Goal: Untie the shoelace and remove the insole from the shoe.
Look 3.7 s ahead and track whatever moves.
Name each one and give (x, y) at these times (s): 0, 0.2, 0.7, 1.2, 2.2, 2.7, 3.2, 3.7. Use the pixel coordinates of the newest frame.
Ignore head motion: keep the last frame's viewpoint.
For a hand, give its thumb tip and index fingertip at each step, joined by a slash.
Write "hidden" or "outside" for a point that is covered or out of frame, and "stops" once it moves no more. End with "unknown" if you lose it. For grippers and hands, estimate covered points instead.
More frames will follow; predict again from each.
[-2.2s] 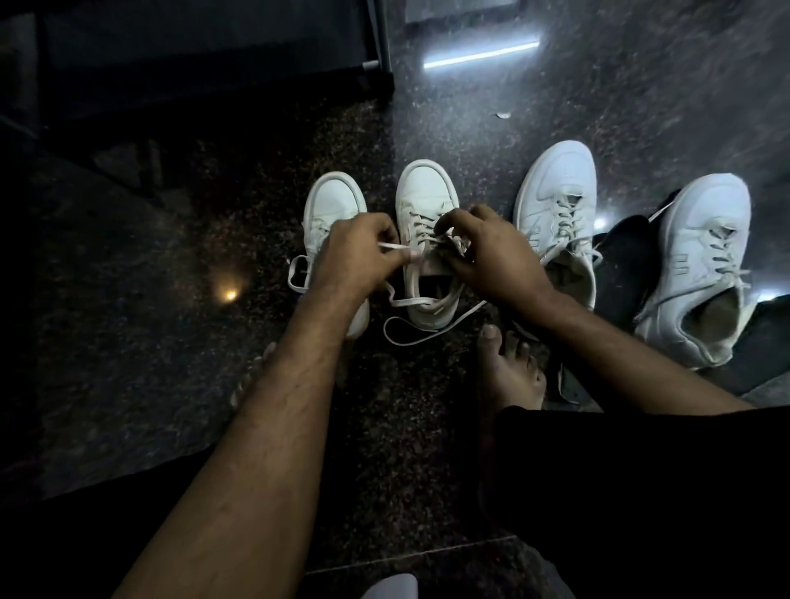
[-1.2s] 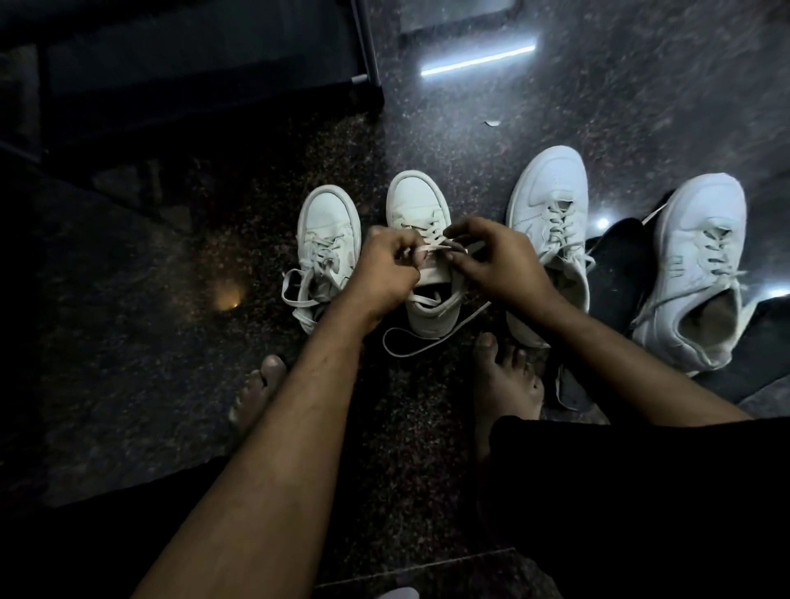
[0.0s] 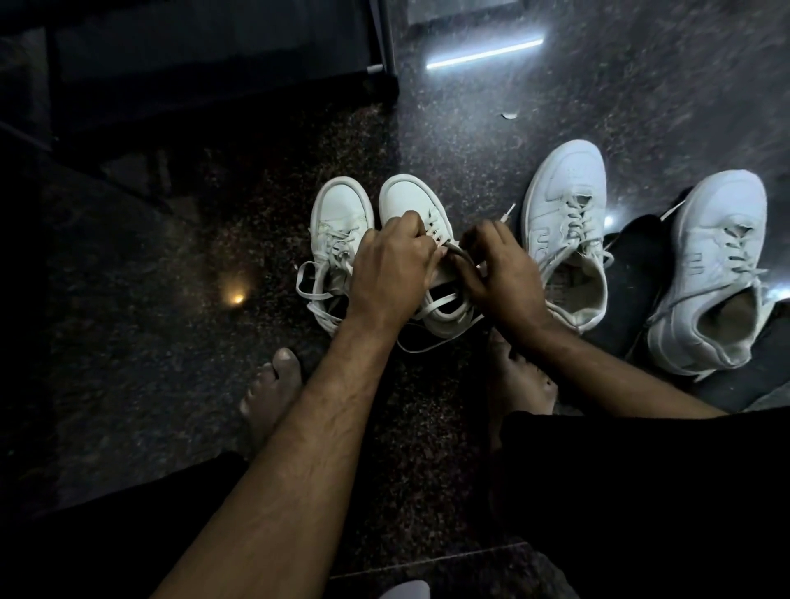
small off-white sneaker: (432, 249) (434, 252) (426, 252) (434, 248) (437, 225) stops
left hand: (439, 249)/(422, 254) (430, 225)/(419, 235) (376, 205)/(387, 217) (460, 280)/(428, 229) (381, 244)/(366, 217) (404, 243)/(407, 254) (422, 252)/(405, 234) (420, 254)/(389, 212)
right hand: (451, 253)/(465, 245) (452, 250)/(465, 242) (453, 253)/(464, 241) (474, 249)/(480, 249) (462, 236)/(475, 219) (462, 254)/(448, 250) (452, 253)/(452, 233) (457, 244)/(458, 230)

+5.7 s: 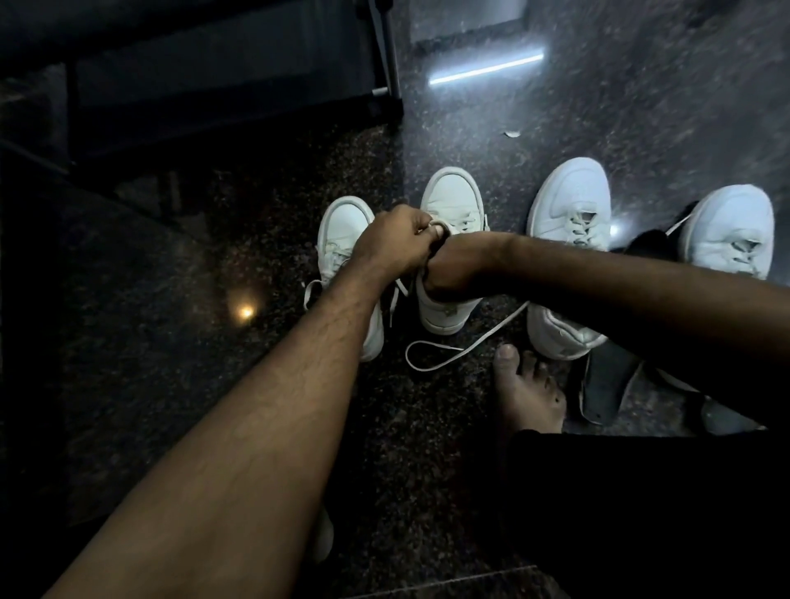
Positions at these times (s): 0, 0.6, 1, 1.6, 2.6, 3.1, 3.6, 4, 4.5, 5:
small off-white sneaker: (451, 241) (451, 241) (449, 243) (441, 243) (428, 206) (429, 215) (423, 210) stops
small off-white sneaker: (342, 262) (342, 262) (342, 262) (342, 262) (342, 262) (342, 262) (332, 291) (350, 275) (351, 276) (343, 284)
red insole: hidden hidden (446, 244) (450, 257) (510, 235) (497, 253) (484, 246) stops
left hand: (440, 226)/(429, 244) (441, 226)/(422, 249) (431, 234)/(437, 229) (434, 231)/(433, 231) (450, 230)/(452, 228) (400, 252)/(404, 227) (337, 306)/(319, 284) (348, 275)/(338, 285) (281, 250)/(274, 248) (354, 272)/(340, 280)

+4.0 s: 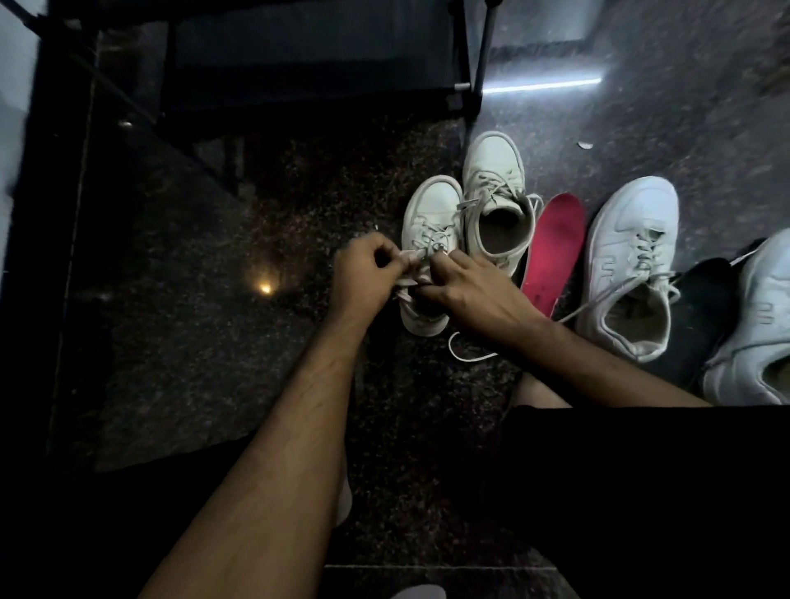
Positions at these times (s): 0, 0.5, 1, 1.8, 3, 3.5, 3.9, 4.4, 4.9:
left hand: (413, 255)/(401, 263) (354, 222)/(346, 219) (421, 252)/(403, 259) (388, 252)/(377, 285) (409, 269)/(413, 248) (398, 266)/(410, 262) stops
right hand: (434, 299)/(424, 292) (438, 302)/(434, 301) (527, 191)/(506, 187) (428, 303)/(439, 301) (411, 284)/(416, 275) (406, 271)/(409, 267) (409, 273)/(413, 276) stops

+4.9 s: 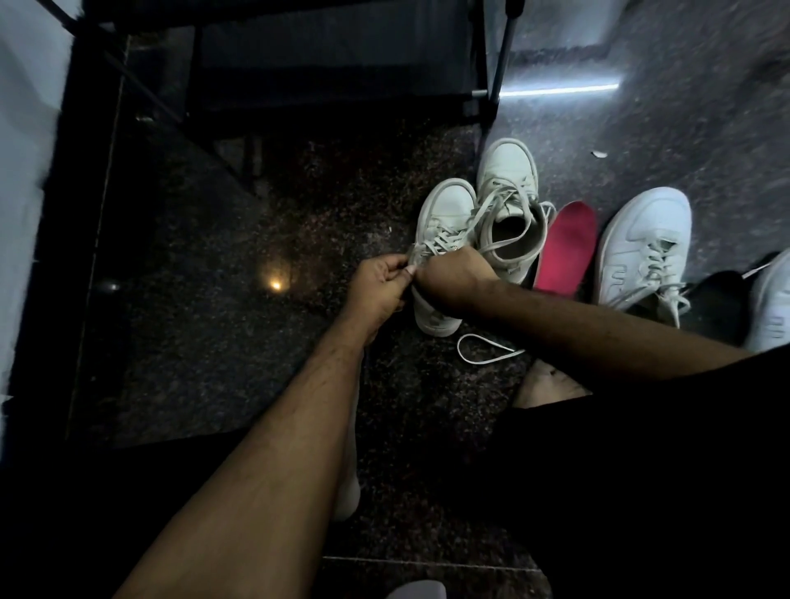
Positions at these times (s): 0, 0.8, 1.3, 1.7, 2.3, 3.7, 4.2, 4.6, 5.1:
small off-white sneaker: (442, 251) (445, 256) (452, 251) (454, 249) (454, 240) (429, 252) (451, 238) (453, 230) (458, 230)
red insole: hidden (439, 291) (459, 290) (461, 292) (462, 274) (487, 298) (495, 329) (488, 299) (492, 297)
left hand: (412, 268)/(423, 264) (418, 266)/(422, 290) (441, 271)/(448, 270) (439, 258)/(443, 274) (433, 246)/(434, 265) (461, 297)/(482, 290) (464, 292)/(484, 288) (451, 271)/(475, 274) (463, 272)/(479, 282)
right hand: (421, 271)/(426, 274) (448, 300)/(446, 301) (460, 298)/(459, 279) (464, 295)/(447, 287) (463, 266)/(459, 285) (492, 279)/(504, 270) (478, 277)/(494, 267) (493, 275)/(506, 276) (478, 269)/(504, 271)

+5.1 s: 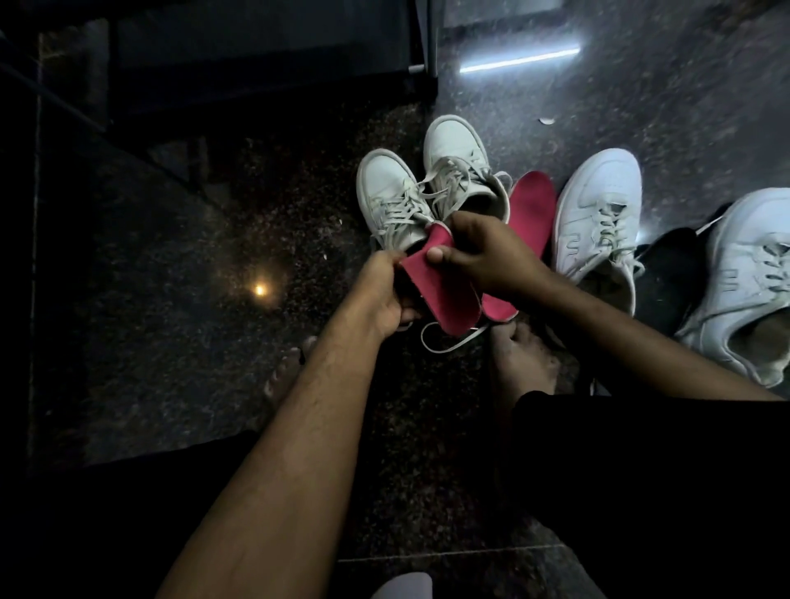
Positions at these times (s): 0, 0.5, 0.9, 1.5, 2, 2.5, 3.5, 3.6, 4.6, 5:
small off-white sneaker: (397, 216) (392, 216) (395, 217) (390, 223) (374, 215) (394, 218) stops
red insole: (442, 282) (461, 277) (473, 301) (480, 317) (436, 276) (456, 307) (496, 273) (494, 266) (461, 240) (544, 238)
left hand: (412, 259)/(428, 268) (411, 260)/(429, 270) (411, 257)/(428, 266) (405, 265)/(430, 260) (395, 241)/(421, 252) (383, 286)/(455, 281) (496, 230)/(455, 237) (473, 221)/(463, 233) (389, 213)/(444, 210) (502, 262)/(491, 240)
right hand: (425, 255)/(452, 253) (456, 223)/(459, 242) (444, 251)/(473, 240) (432, 288)/(467, 284) (439, 278)/(457, 273) (500, 308)/(497, 286) (521, 268)/(522, 253) (517, 260)/(526, 250) (462, 293)/(470, 260) (556, 260)/(564, 262)

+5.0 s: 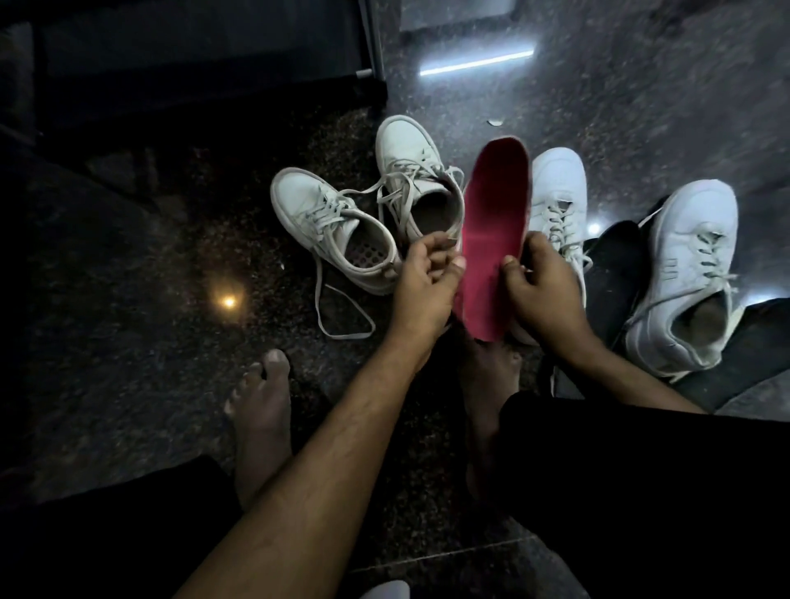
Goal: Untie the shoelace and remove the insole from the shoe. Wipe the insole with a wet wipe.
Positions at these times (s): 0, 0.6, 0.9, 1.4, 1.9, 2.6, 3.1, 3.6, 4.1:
small off-white sneaker: (417, 184) (417, 184) (389, 185) (345, 195) (341, 196) stops
small off-white sneaker: (336, 230) (336, 230) (336, 230) (282, 215) (278, 217) (284, 227) stops
red insole: (474, 218) (474, 218) (474, 218) (422, 225) (455, 203) (482, 212) stops
red insole: (492, 238) (473, 252) (431, 262) (465, 252) (426, 243) (425, 235) (427, 255) (423, 247) (423, 247)
left hand: (457, 263)/(445, 242) (453, 260)/(422, 202) (394, 239)/(385, 237) (363, 233)/(352, 238) (348, 246)/(337, 243) (430, 293)/(427, 265) (392, 217)/(385, 187) outside outside
right hand: (508, 259)/(515, 261) (480, 261)/(500, 220) (440, 273)/(450, 224) (478, 261)/(488, 242) (443, 253)/(443, 228) (440, 281)/(438, 254) (401, 198)/(398, 175) outside unknown

